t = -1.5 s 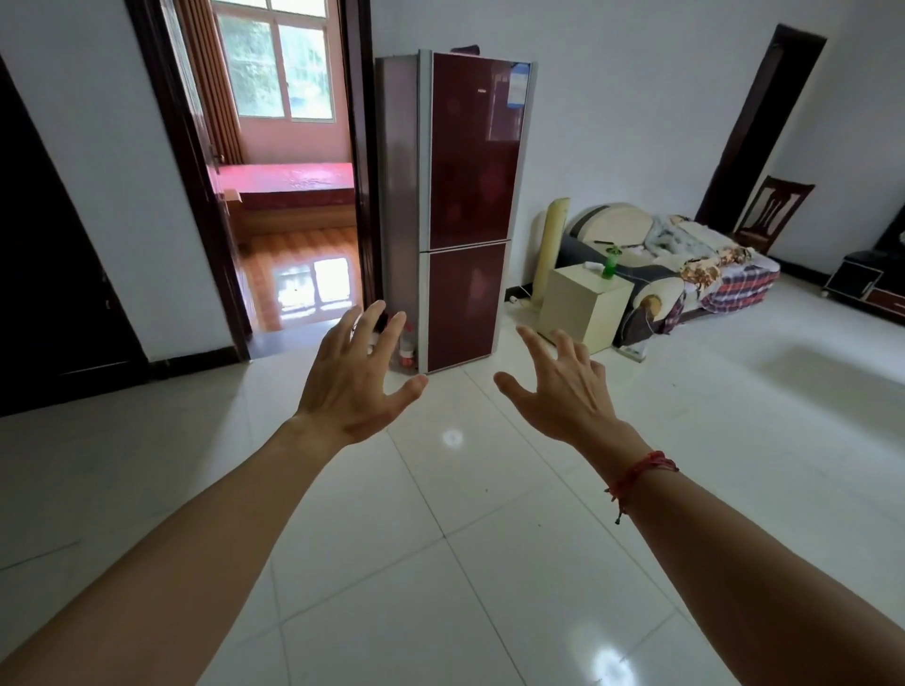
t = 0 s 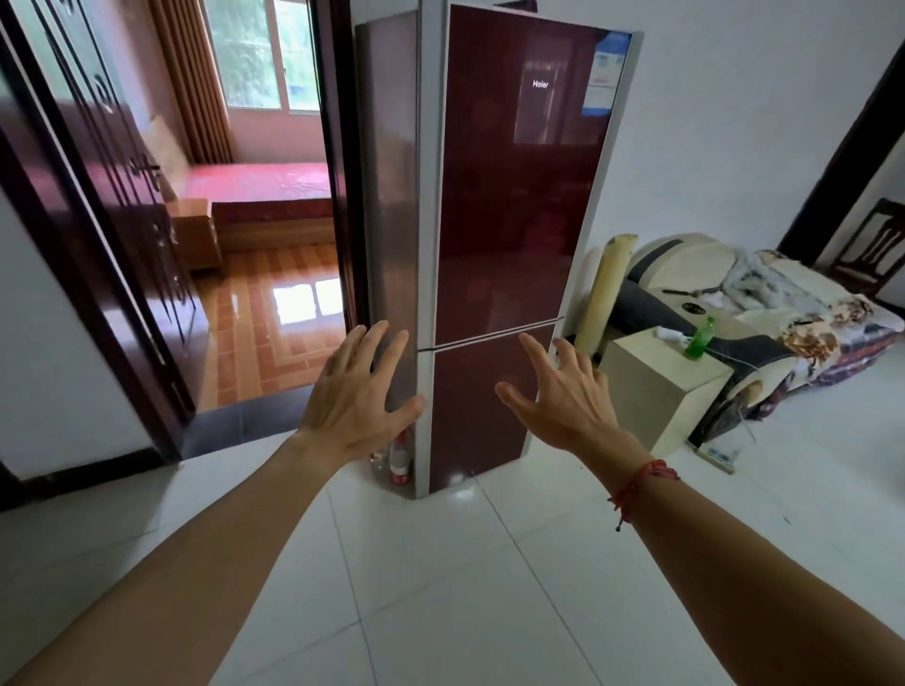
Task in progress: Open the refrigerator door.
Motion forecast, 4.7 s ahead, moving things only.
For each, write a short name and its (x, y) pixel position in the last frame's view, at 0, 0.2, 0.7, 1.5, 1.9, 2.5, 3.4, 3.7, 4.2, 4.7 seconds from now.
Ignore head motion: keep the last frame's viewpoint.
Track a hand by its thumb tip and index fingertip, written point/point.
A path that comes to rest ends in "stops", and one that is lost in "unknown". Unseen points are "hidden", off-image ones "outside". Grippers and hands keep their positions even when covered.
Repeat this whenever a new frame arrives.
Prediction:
maroon upper refrigerator door: (520, 184) (520, 184) (520, 184) (520, 184) (520, 184) (528, 176) (538, 177) (552, 178) (593, 208) (637, 197)
left hand: (424, 395)/(399, 335) (422, 353)/(401, 304) (419, 269)/(405, 237) (431, 217)/(414, 189) (435, 176)/(420, 169) (428, 173)/(422, 174) (487, 195)/(478, 194) (511, 208)/(509, 207) (541, 237)/(545, 217) (600, 252)/(607, 237)
right hand: (498, 382)/(525, 329) (487, 348)/(511, 303) (463, 269)/(485, 236) (459, 230)/(480, 200) (432, 223)/(463, 186) (425, 232)/(457, 190) (462, 239)/(513, 208) (493, 248)/(540, 215) (577, 264)/(603, 241) (665, 277)/(717, 246)

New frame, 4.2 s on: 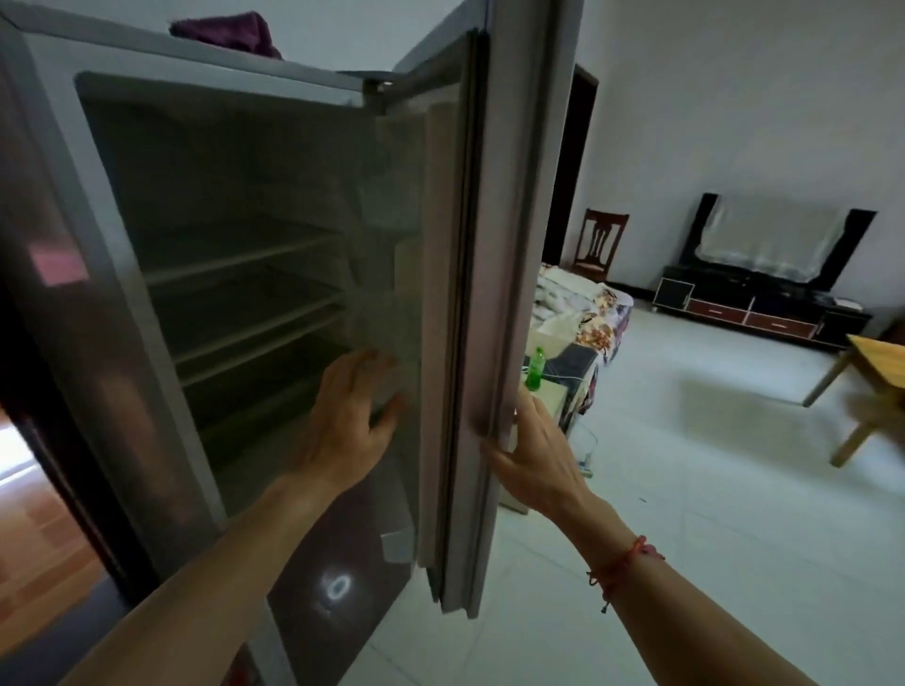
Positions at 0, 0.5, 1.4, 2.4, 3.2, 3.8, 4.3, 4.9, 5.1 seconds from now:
maroon upper refrigerator door: (445, 318) (498, 294) (524, 264) (524, 249) (533, 258) stops
left hand: (402, 405)/(394, 366) (497, 402)/(488, 366) (550, 360)/(552, 328) (582, 333)/(578, 306) (543, 315)/(525, 289) (405, 357)/(376, 313) (371, 362)/(341, 316) (486, 348)/(461, 309) (531, 353)/(515, 311)
right hand: (476, 438)/(492, 380) (588, 411)/(630, 354) (605, 363)/(656, 321) (628, 306)/(647, 288) (596, 300)/(617, 280) (469, 334)/(487, 292) (448, 351)/(464, 297) (550, 350)/(569, 300) (596, 363)/(621, 313)

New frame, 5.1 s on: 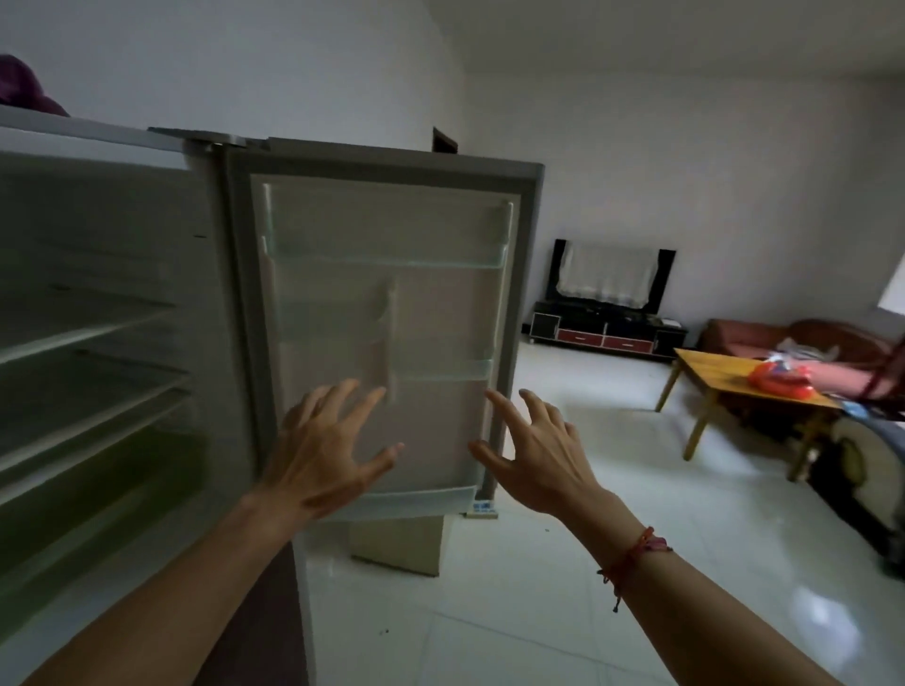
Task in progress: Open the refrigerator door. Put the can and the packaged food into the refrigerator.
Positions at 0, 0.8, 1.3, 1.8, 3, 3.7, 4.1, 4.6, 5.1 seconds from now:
left hand: (398, 444)/(379, 392) (732, 567)/(706, 489) (891, 608)/(830, 513) (873, 556)/(829, 488) (850, 403)/(832, 383) (833, 372)/(819, 359) (827, 354)/(814, 345) (826, 343)/(814, 336) (817, 338)/(804, 335)
right hand: (469, 440)/(488, 382) (878, 626)/outside outside outside (900, 421)/outside (870, 383)/(885, 373) (857, 361)/(868, 354) (858, 350)/(865, 345) (837, 349)/(844, 345)

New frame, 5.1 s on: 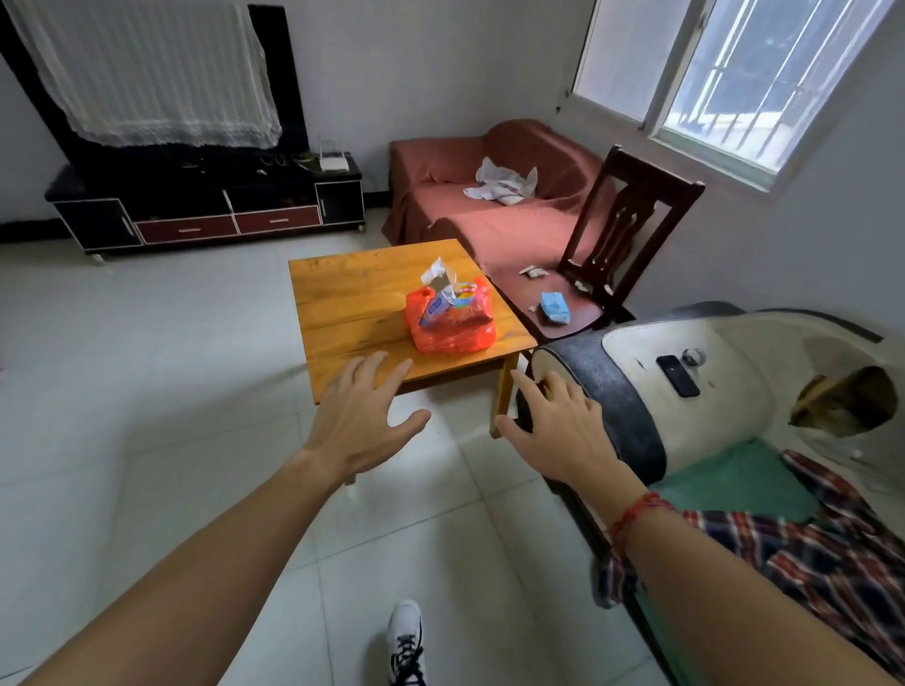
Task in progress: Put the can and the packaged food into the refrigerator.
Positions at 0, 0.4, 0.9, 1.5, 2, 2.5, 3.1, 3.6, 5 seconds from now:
purple and blue drink can: (436, 310) (436, 310) (436, 310) (436, 310) (436, 310) (446, 307) (446, 316) (436, 284) (394, 13)
packaged brown bread slice: (440, 281) (440, 281) (440, 281) (440, 281) (440, 281) (440, 281) (434, 278) (442, 252) (463, 3)
left hand: (427, 407)/(405, 358) (424, 312)/(408, 286) (431, 262)/(416, 245) (434, 258)/(421, 247) (442, 286)/(437, 277) (438, 306)/(444, 286) (444, 315)/(439, 296) (442, 284)/(433, 269) (407, 9)/outside
right hand: (496, 413)/(515, 367) (479, 326)/(495, 295) (477, 272)/(488, 252) (466, 258)/(474, 246) (456, 264)/(466, 253) (446, 276)/(454, 266) (440, 283)/(446, 278) (451, 258)/(456, 249) (474, 23)/outside

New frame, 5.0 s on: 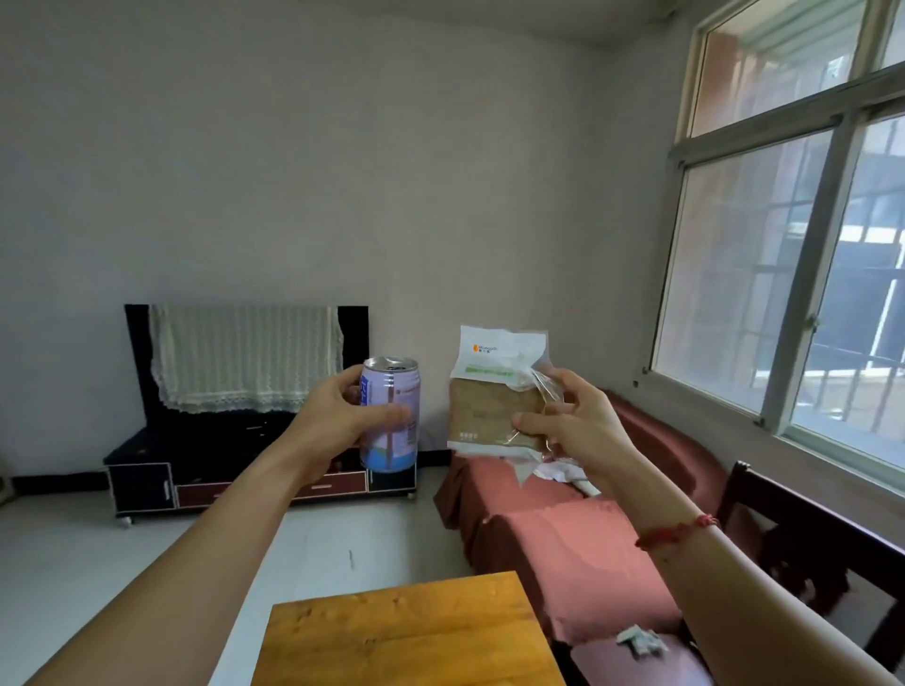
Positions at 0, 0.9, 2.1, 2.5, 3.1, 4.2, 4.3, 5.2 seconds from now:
purple and blue drink can: (389, 414) outside hidden hidden hidden hidden hidden hidden
packaged brown bread slice: (499, 400) (57, 466) hidden hidden hidden hidden hidden hidden
left hand: (405, 415)/(401, 385) outside unknown
right hand: (517, 430)/(527, 385) (93, 503)/(103, 427) unknown

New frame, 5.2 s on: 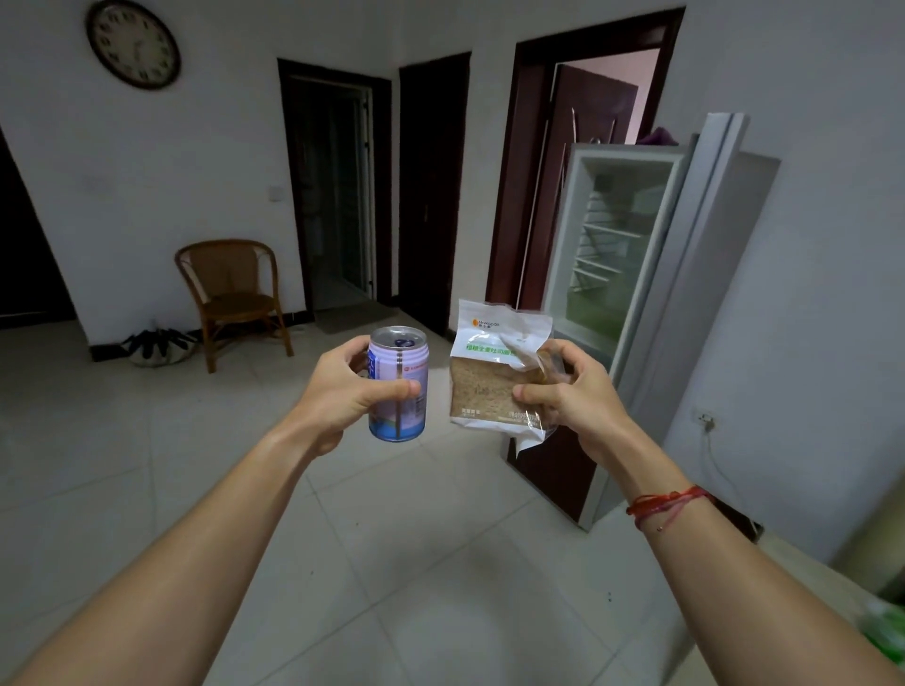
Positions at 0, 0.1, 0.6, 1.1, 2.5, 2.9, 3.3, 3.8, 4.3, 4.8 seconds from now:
purple and blue drink can: (397, 383) (396, 363) (408, 289) (457, 261) (575, 213) (600, 206) (614, 205) (629, 209) (634, 214) (636, 214)
packaged brown bread slice: (501, 372) (489, 356) (467, 285) (503, 261) (609, 213) (630, 207) (648, 213) (663, 216) stops
left hand: (417, 386)/(405, 345) (414, 366)/(403, 332) (417, 291)/(413, 272) (464, 261)/(462, 248) (578, 215)/(581, 204) (604, 207)/(606, 198) (619, 205)/(620, 198) (635, 210)/(635, 202) (640, 215)/(641, 208) (640, 215)/(643, 208)
right hand: (515, 401)/(525, 356) (499, 381)/(510, 340) (473, 299)/(483, 272) (506, 271)/(515, 252) (610, 220)/(620, 206) (631, 215)/(642, 201) (649, 218)/(660, 208) (663, 221)/(675, 211) stops

